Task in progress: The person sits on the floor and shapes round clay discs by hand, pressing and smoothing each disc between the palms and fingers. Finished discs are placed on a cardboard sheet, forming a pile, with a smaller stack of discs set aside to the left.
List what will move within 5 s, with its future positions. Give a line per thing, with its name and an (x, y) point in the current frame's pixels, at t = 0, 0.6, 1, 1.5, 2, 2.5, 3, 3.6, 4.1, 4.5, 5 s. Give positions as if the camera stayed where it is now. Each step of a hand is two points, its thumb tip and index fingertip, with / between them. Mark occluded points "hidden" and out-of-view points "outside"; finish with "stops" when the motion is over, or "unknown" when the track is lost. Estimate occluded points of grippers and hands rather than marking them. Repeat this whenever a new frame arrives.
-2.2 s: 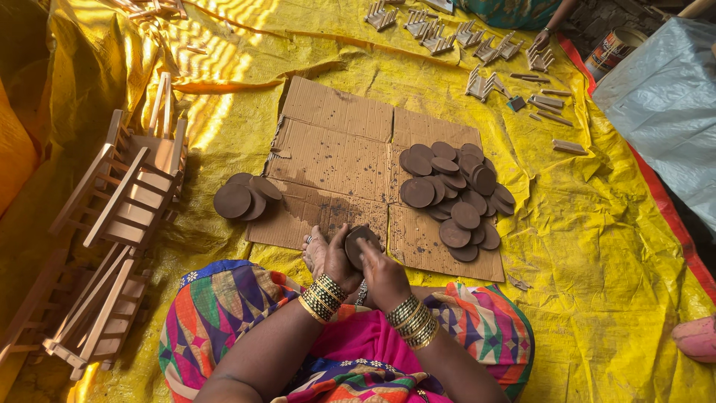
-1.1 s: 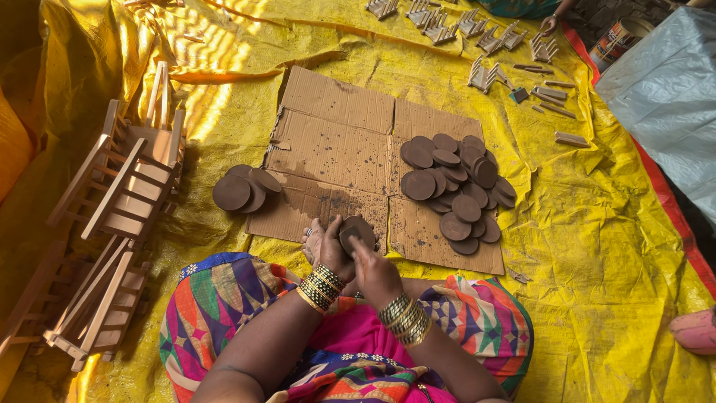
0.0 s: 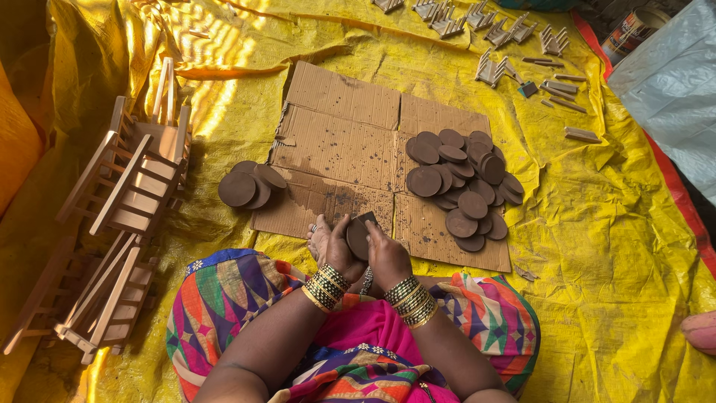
small dark sandpaper piece: (366, 222) (350, 240) (355, 234) (348, 239) (355, 228) (365, 220) (365, 222) (349, 237) (364, 219) (367, 215) (360, 226)
right hand: (369, 240)/(369, 221) (359, 252)/(358, 231) (360, 247)/(360, 227) (358, 251)/(355, 230) (360, 249)/(359, 230) stops

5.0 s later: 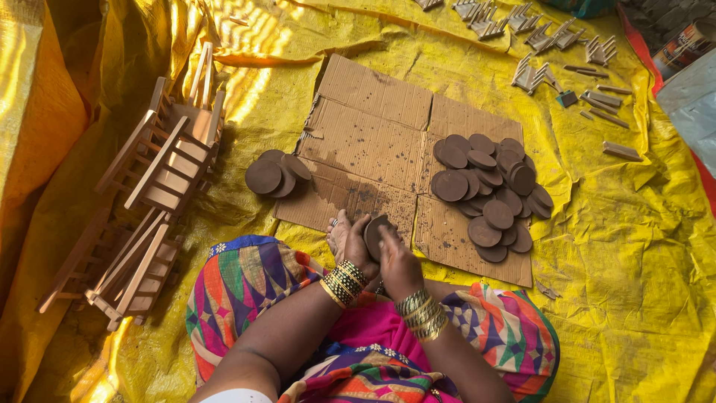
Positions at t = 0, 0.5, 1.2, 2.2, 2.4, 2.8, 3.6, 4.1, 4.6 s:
small dark sandpaper piece: (380, 224) (364, 237) (383, 219) (381, 226) (370, 227) (366, 235) stops

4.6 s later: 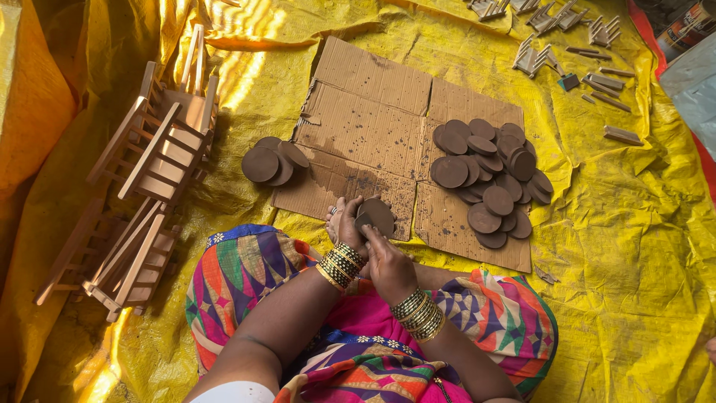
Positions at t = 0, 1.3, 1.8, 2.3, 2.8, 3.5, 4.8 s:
brown clay disc: (376, 218) (378, 220) (380, 219) (381, 220) (377, 220) (379, 219) (386, 205)
small dark sandpaper piece: (364, 223) (365, 225) (371, 221) (374, 214) (369, 215) (387, 191) (412, 113)
right hand: (372, 243)/(371, 222) (372, 243)/(372, 220) (379, 240)/(376, 217) (379, 237)/(378, 216) (373, 236)/(373, 214) (392, 198)/(390, 185) (413, 115)/(411, 93)

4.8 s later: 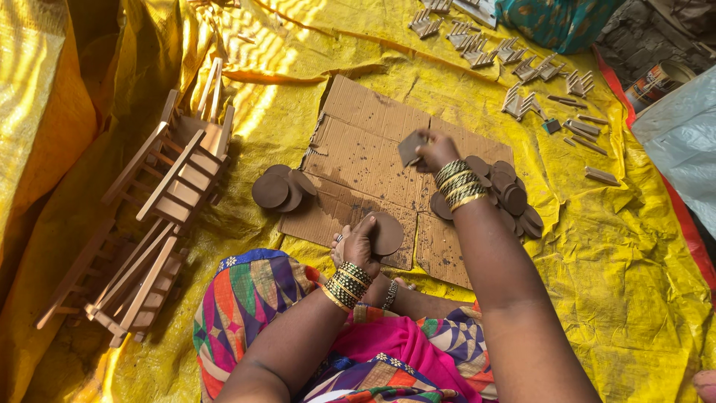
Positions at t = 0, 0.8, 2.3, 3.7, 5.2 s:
brown clay disc: (384, 234) (372, 245) (372, 249) (373, 241) (366, 240)
small dark sandpaper piece: (412, 148) (376, 234) (380, 232) (369, 236) (357, 243)
left hand: (369, 219)/(373, 215) (359, 218)/(378, 220) (359, 224)/(379, 222) (355, 220)/(377, 217) (351, 220)/(372, 214)
right hand: (413, 150)/(411, 130) (380, 246)/(377, 231) (378, 256)/(378, 238) (379, 257)/(377, 239) (369, 264)/(367, 243)

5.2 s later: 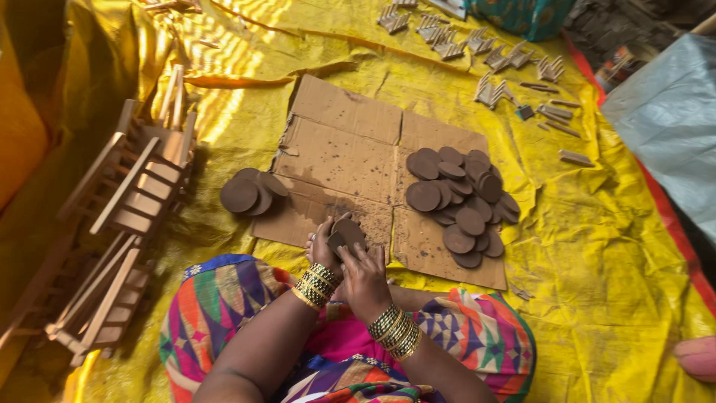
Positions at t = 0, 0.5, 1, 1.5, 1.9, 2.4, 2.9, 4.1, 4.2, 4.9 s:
small dark sandpaper piece: (337, 242) (337, 242) (352, 231) (357, 224) (357, 225) (358, 228) (340, 242) stops

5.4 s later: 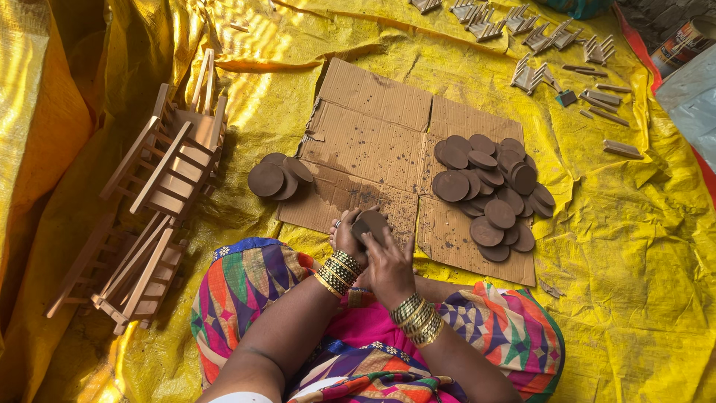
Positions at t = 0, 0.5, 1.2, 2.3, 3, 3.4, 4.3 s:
small dark sandpaper piece: (361, 231) (366, 220) (359, 225) (367, 228) (372, 227) (379, 216) (370, 227)

